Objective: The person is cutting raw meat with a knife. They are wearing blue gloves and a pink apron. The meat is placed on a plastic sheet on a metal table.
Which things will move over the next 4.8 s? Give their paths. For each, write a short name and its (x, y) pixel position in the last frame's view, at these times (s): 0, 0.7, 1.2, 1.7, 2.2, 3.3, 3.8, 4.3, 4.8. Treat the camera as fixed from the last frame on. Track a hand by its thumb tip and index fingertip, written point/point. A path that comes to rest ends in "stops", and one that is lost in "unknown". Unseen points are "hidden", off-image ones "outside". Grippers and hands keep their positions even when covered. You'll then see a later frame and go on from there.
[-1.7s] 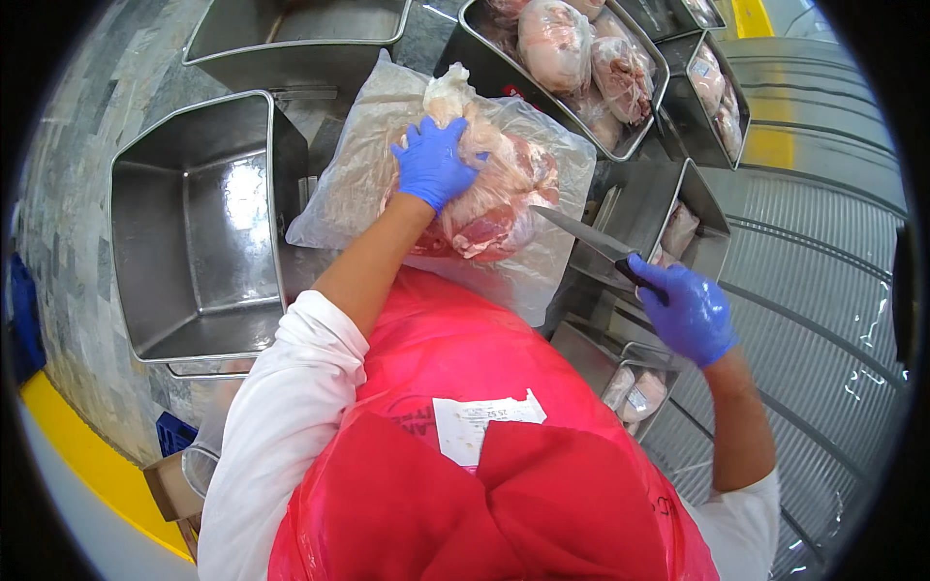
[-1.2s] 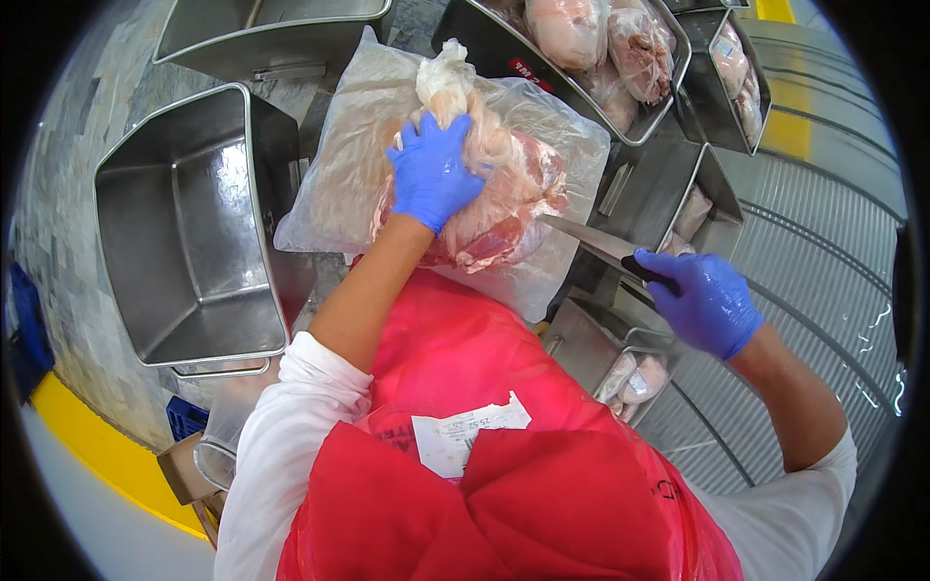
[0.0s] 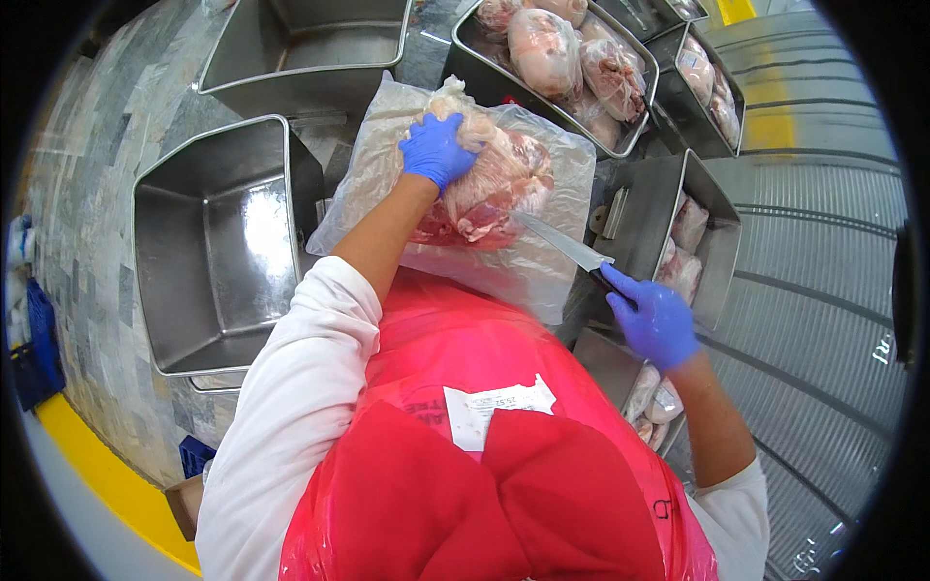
black-handled knife: (575, 253) (545, 224) (571, 258) (600, 229) (570, 165) (636, 229) (572, 187) (573, 218) (587, 255)
left hand: (480, 147)/(458, 117) (470, 155)/(449, 124) (460, 140)/(437, 113) (470, 147)/(448, 121) (471, 148)/(453, 121) (460, 135)/(441, 116) (462, 145)/(446, 126) (436, 142)/(421, 123) (451, 132)/(437, 116)
right hand: (614, 300)/(607, 270) (586, 314)/(581, 278) (564, 307)/(565, 278) (628, 274)/(618, 246) (611, 257)/(600, 230) (620, 279)/(613, 243) (599, 271)/(592, 238) (548, 281)/(553, 252) (592, 307)/(588, 273)

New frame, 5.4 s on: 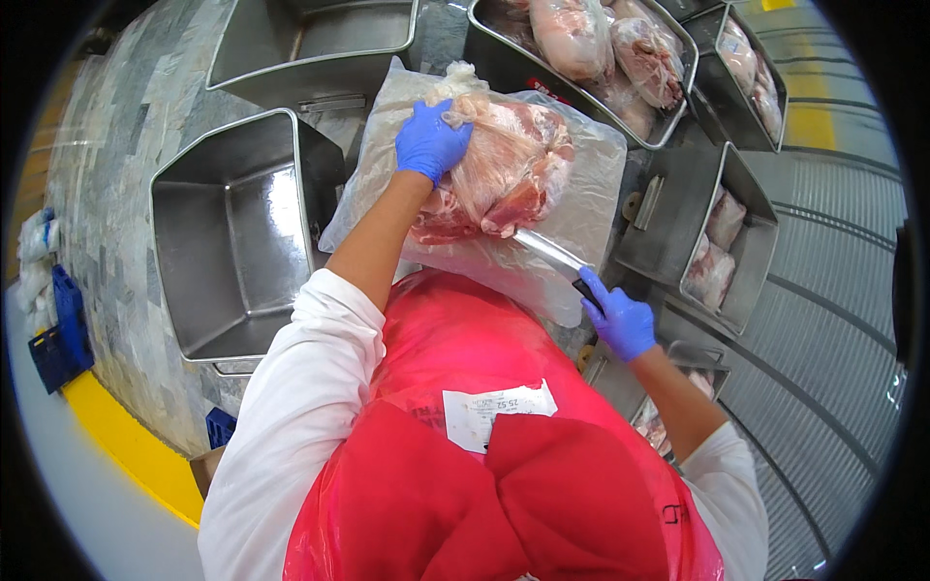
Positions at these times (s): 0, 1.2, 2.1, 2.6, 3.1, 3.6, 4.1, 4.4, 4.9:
black-handled knife: (559, 261) (592, 314) (592, 314) (592, 314) (592, 314) (587, 281) (582, 255) (568, 251) (616, 263)
crumpled, knotted plastic meat wrap: (462, 99) (436, 118) (438, 115) (444, 125) (445, 121) (449, 124) (450, 114) (444, 111) (440, 101)
left hand: (469, 121)/(452, 104) (512, 159)/(503, 137) (511, 159)/(492, 166) (508, 200)/(489, 194) (510, 189)/(497, 189) (514, 163)/(502, 186) (478, 165)/(472, 151) (472, 156)/(459, 129) (488, 141)/(462, 105)
right hand: (588, 304)/(585, 272) (535, 230)/(557, 185) (531, 212)/(535, 167) (523, 225)/(523, 202) (525, 221)/(518, 202) (528, 223)/(518, 204) (553, 256)/(565, 230) (562, 280)/(575, 266) (637, 321)/(651, 286)

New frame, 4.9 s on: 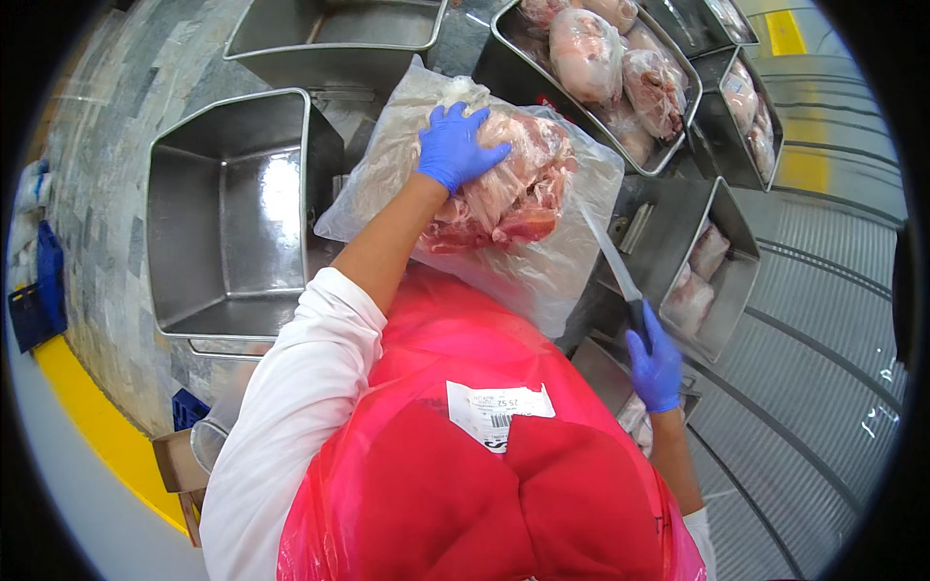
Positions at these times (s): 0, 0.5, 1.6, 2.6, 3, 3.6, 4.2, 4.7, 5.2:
black-handled knife: (619, 273) (573, 211) (591, 248) (579, 266) (590, 265) (582, 266) (592, 272) (592, 283) (579, 230)
crumpled, knotted plastic meat wrap: (464, 105) (464, 105) (468, 126) (472, 125) (471, 131) (470, 135) (455, 159) (425, 112) (305, 190)
left hand: (505, 149)/(484, 112) (502, 147)/(479, 117) (480, 134)/(452, 117) (500, 207)/(501, 202) (491, 216)/(490, 211) (476, 233)/(481, 223) (435, 224)/(436, 205) (414, 125)/(399, 115) (272, 204)/(267, 188)
right hand: (628, 333)/(643, 301) (651, 254)/(630, 225) (603, 300)/(597, 271) (567, 287)/(567, 261) (587, 288)/(584, 260) (574, 293)/(577, 265) (569, 300)/(580, 274) (578, 310)/(594, 284) (567, 252)/(584, 229)

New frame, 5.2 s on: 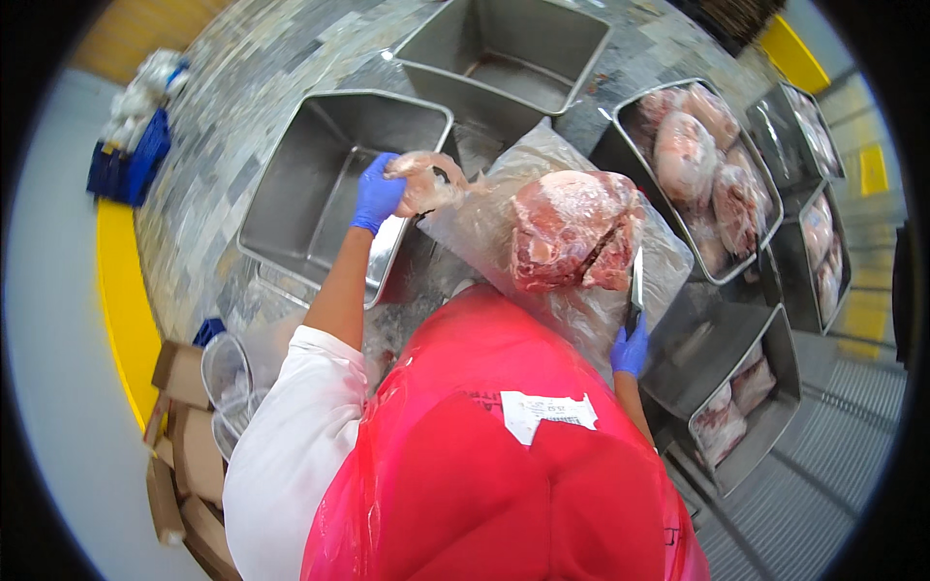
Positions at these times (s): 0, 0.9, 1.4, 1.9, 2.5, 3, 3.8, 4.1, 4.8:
black-handled knife: (636, 288) (644, 313) (648, 326) (636, 286) stops
large raw meat cut with a split side: (575, 229) (575, 229) (575, 229) (576, 237) (561, 240) (370, 197) stops
crumpled, knotted plastic meat wrap: (427, 182) (187, 416) (272, 439) hidden hidden hidden hidden hidden hidden
left hand: (397, 178)/(399, 164) (170, 430)/(164, 430) (240, 450)/(241, 456) (432, 232)/(430, 228) (492, 196)/(524, 208) (347, 253)/(362, 258) (398, 280)/(388, 278) (395, 266)/(377, 258) (554, 228)/(548, 210)
right hand: (622, 330)/(642, 313) (660, 230)/(667, 221) (678, 304)/(678, 309) (647, 222)/(623, 227) (615, 216)/(603, 215) (406, 192)/(401, 186) (502, 477)/(500, 484) (550, 463)/(545, 465) (594, 467)/(589, 466)

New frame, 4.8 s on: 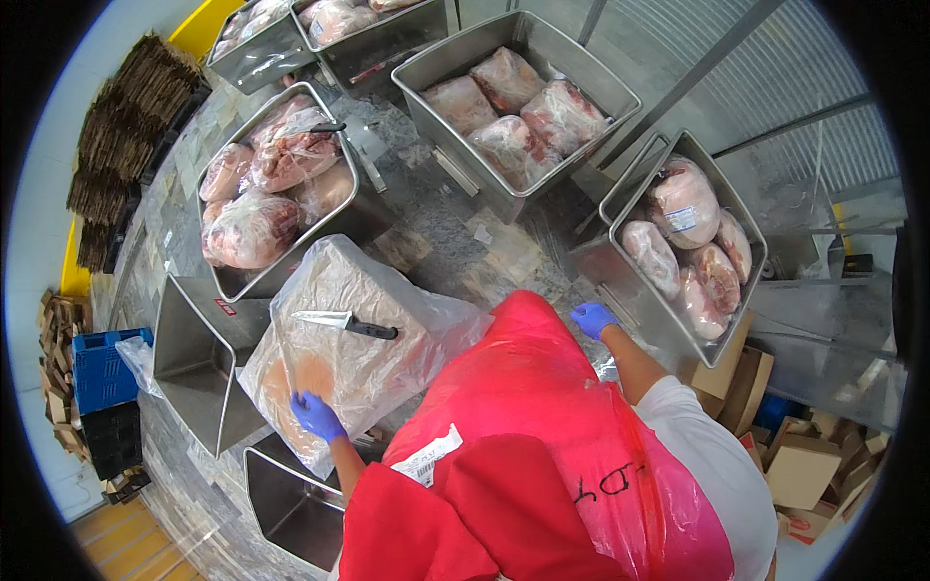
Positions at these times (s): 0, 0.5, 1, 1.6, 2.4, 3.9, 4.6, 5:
black-handled knife: (346, 321) (346, 321) (346, 321) (346, 321) (346, 321) (346, 321) (342, 291) (323, 301)
large pale raw pork leg: (511, 150) (511, 150) (507, 172) (507, 206) (517, 154) (322, 393) (308, 389) (305, 387)
clear plastic meat bag: (511, 150) (511, 150) (508, 174) (508, 208) (514, 152) (316, 387) (304, 382) (299, 381)
left hand: (307, 391)/(297, 390) (419, 210)/(409, 200) (466, 148)/(455, 151) (458, 181)/(457, 192) (470, 128)/(472, 139) (290, 445)/(300, 438) (297, 420)/(272, 422) (285, 410)/(280, 408)
right hand: (572, 315)/(576, 313) (562, 165)/(563, 169) (554, 192)/(555, 199) (565, 216)/(560, 222) (567, 155)/(553, 163) (296, 315)/(309, 300) (387, 308)/(382, 289) (356, 308)/(348, 275)

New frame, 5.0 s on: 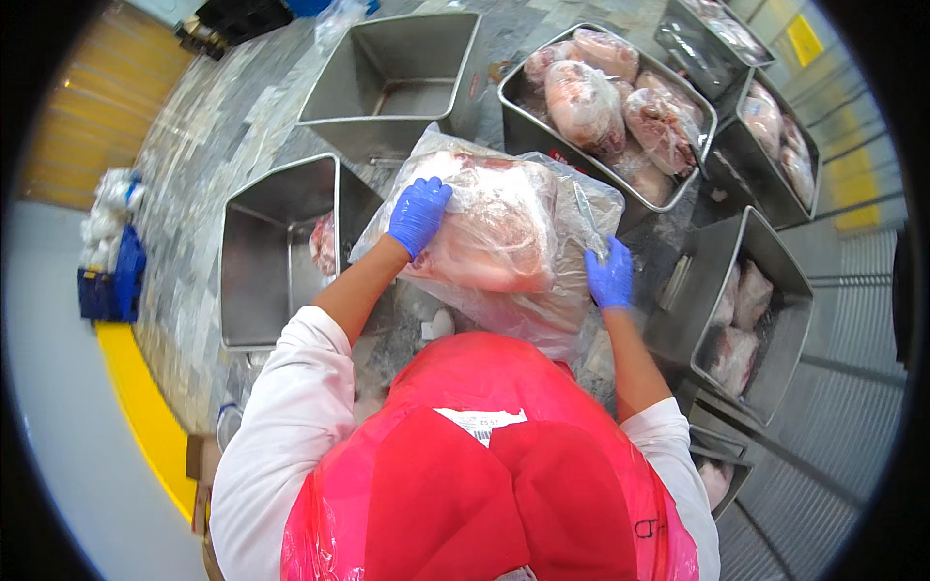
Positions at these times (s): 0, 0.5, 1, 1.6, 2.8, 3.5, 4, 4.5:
large pale raw pork leg: (480, 222) (475, 221) (474, 224) (483, 221) (457, 214) stops
clear plastic meat bag: (487, 215) (487, 215) (483, 220) (501, 234) (491, 227) (499, 220) (489, 259) (496, 215)
left hand: (441, 205)/(440, 198) (413, 213)/(408, 201) (399, 213)/(386, 200) (568, 219)/(562, 199) (504, 281)/(507, 287) (494, 260)/(488, 229) (568, 234)/(562, 243) (527, 235)/(521, 230)
right hand: (581, 255)/(606, 236) (561, 260)/(566, 251) (563, 218)/(566, 207) (563, 194)/(562, 197) (562, 212)/(550, 213) (537, 144)/(534, 146) (545, 269)/(560, 260) (555, 159)/(559, 159)

